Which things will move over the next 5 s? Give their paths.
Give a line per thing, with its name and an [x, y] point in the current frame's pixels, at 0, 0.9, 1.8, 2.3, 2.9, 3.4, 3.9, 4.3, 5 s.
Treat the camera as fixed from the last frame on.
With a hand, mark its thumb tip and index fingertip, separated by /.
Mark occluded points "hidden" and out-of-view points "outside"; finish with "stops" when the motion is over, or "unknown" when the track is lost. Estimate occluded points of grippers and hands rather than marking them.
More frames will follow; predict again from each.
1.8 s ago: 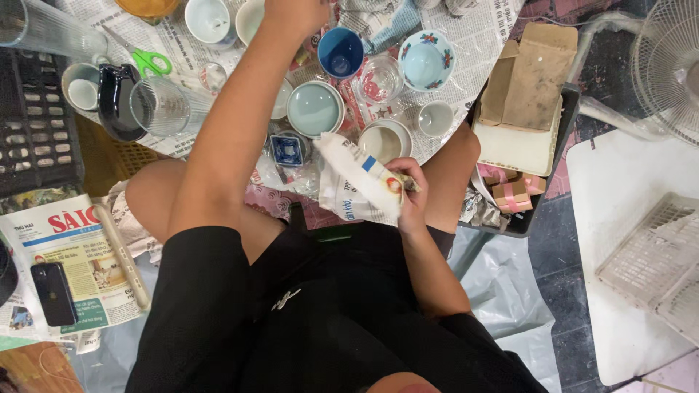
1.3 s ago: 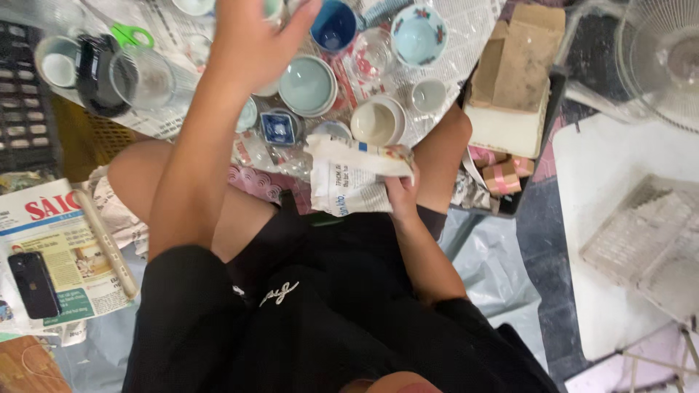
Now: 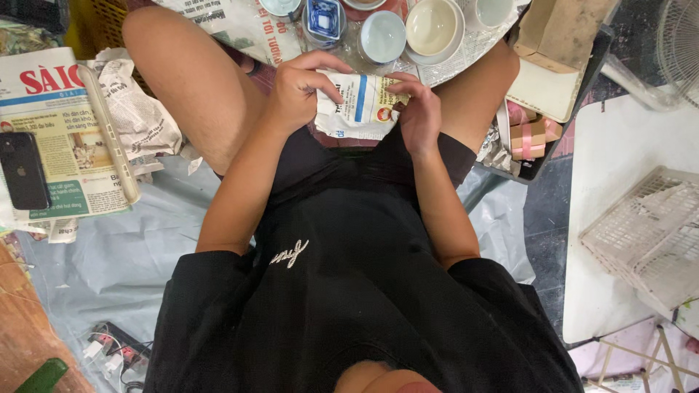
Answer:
newspaper piece with blue stripe and red letters: [356, 106] [359, 118] [364, 92] [364, 92] [366, 104] [369, 112] [367, 117] [374, 116] [368, 94]
left hand: [338, 95]/[343, 97] [357, 99]/[355, 89] [357, 91]/[353, 84] [354, 89]/[353, 78] [337, 91]/[351, 96] [361, 94]/[362, 89] [363, 105]/[362, 96] [369, 113]/[365, 103] [355, 92]/[354, 83]
right hand: [419, 90]/[396, 93] [394, 85]/[394, 81] [370, 111]/[383, 78] [384, 95]/[382, 93] [405, 97]/[394, 95] [382, 104]/[405, 88] [379, 103]/[387, 78] [395, 87]/[395, 86] [375, 98]/[377, 88]

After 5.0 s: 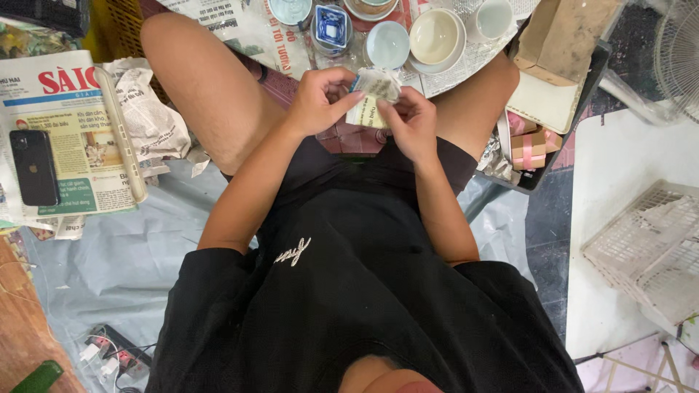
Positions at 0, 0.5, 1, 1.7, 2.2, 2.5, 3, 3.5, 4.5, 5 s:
newspaper piece with blue stripe and red letters: [372, 98] [370, 102] [370, 103] [373, 99] [369, 102] [370, 99] [371, 98] [366, 101] [354, 111] [15, 9]
left hand: [360, 96]/[359, 87] [344, 93]/[357, 95] [362, 90]/[361, 86] [352, 97]/[367, 94] [359, 98]/[366, 85] [363, 102]/[367, 92] [365, 106]/[359, 96] [361, 102]/[365, 92] [349, 97]/[351, 90] [16, 24]/outside
right hand: [379, 103]/[382, 93] [402, 101]/[388, 85] [383, 99]/[384, 80] [378, 113]/[375, 91] [379, 102]/[374, 91] [379, 100]/[377, 91] [373, 103]/[375, 95] [375, 101]/[377, 91] [362, 105]/[364, 98] [293, 147]/[285, 105]

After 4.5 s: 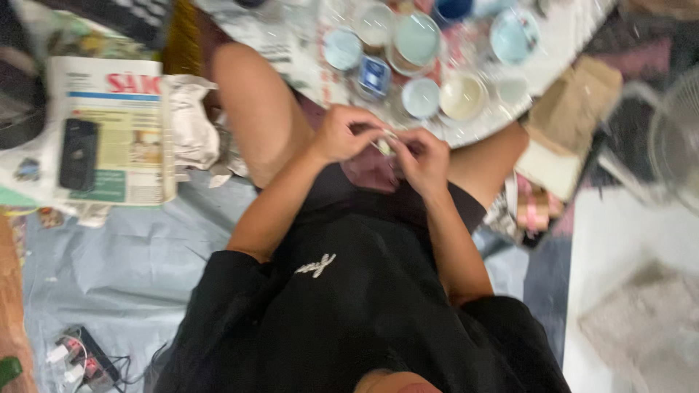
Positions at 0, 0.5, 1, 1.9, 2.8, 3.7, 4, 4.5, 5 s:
newspaper piece with blue stripe and red letters: [384, 143] [148, 24] hidden hidden hidden hidden hidden hidden hidden
newspaper piece with green photo: hidden outside outside outside outside [419, 176] [392, 191] [402, 182] [399, 184]
left hand: [383, 131]/[385, 125] [142, 35]/[129, 32] outside [406, 101]/[420, 77] [383, 76]/[391, 59] [406, 203]/[413, 173] [387, 201]/[383, 185] [384, 190]/[379, 180] [378, 175]/[373, 183]
right hand: [392, 139]/[394, 134] [332, 165]/[332, 128] [323, 162]/[316, 132] [469, 1]/outside [507, 6]/outside [447, 177]/[422, 153] [416, 178]/[390, 165] [420, 176]/[393, 163] [432, 177]/[405, 159]

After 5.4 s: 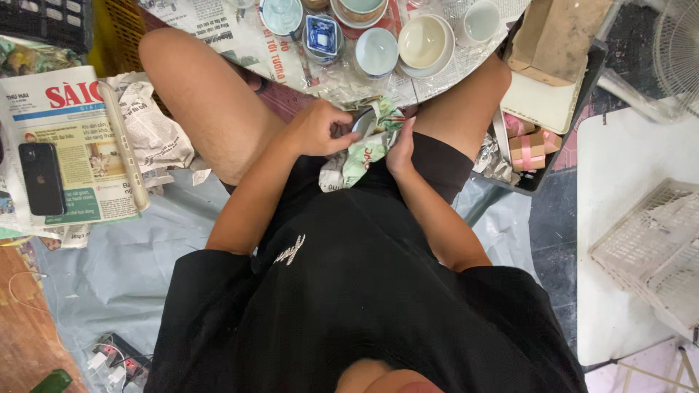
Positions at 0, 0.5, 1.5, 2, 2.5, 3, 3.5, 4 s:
newspaper piece with green photo: [363, 147] [362, 138] [360, 140] [360, 140] [363, 135] [366, 83] [359, 130] [364, 112]
white bowl with blue rim: [365, 124] [356, 124] hidden hidden outside outside hidden hidden
left hand: [356, 137]/[342, 134] [342, 112]/[330, 117] unknown
right hand: [414, 118]/[388, 105] [405, 125]/[381, 113] [400, 128]/[385, 127] [398, 126]/[384, 124] [409, 127]/[393, 125] [372, 138]/[405, 76] [407, 106]/[412, 89] [366, 129]/[382, 93]

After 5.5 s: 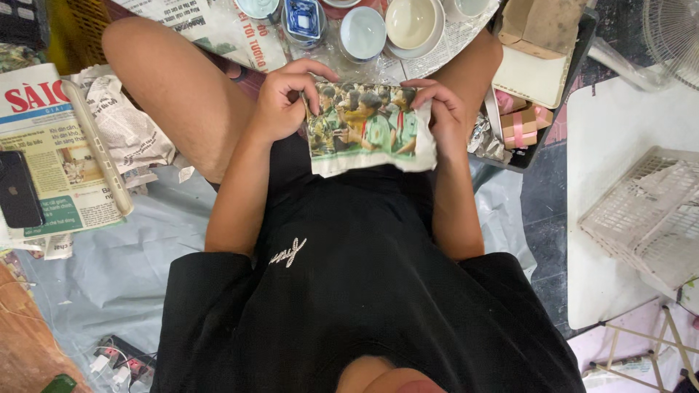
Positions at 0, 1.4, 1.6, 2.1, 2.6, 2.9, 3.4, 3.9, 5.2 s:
newspaper piece with green photo: [369, 128] [352, 145] [349, 141] [349, 140] [361, 124] [363, 121] [358, 113] [361, 119] [378, 124]
left hand: [303, 101]/[314, 109] [358, 116]/[356, 98] [352, 112]/[353, 100] [350, 117]/[348, 103] [348, 99]/[341, 91] [349, 99]/[335, 94] [352, 101]/[350, 93] [352, 98]/[349, 92] [334, 120]/[355, 106]
right hand: [426, 98]/[416, 104] [394, 117]/[392, 102] [380, 120]/[379, 108] [381, 124]/[381, 103] [390, 109]/[409, 74] [407, 94]/[406, 87] [390, 107]/[398, 88] [377, 112]/[389, 85] [400, 107]/[414, 85]

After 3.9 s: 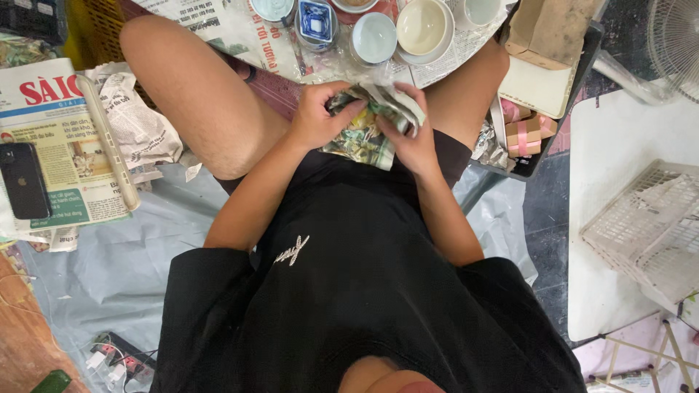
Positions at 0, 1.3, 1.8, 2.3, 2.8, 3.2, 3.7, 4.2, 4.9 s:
newspaper piece with green photo: [369, 123] [386, 129] [369, 140] [369, 137] [337, 138] [354, 99] [367, 122] [360, 118] [359, 119]
left hand: [361, 103]/[358, 96] [343, 123]/[364, 110] [369, 119]/[370, 110] [366, 121]/[363, 114] [317, 126]/[316, 115] [335, 92]/[332, 88] [334, 113]/[349, 114] [329, 119]/[339, 115] [346, 118]/[344, 106]
right hand: [384, 117]/[397, 91] [407, 113]/[422, 91] [385, 118]/[389, 100] [394, 107]/[388, 106] [362, 102]/[366, 88] [371, 100]/[373, 86] [379, 117]/[379, 109] [373, 115]/[371, 104] [365, 120]/[363, 112]

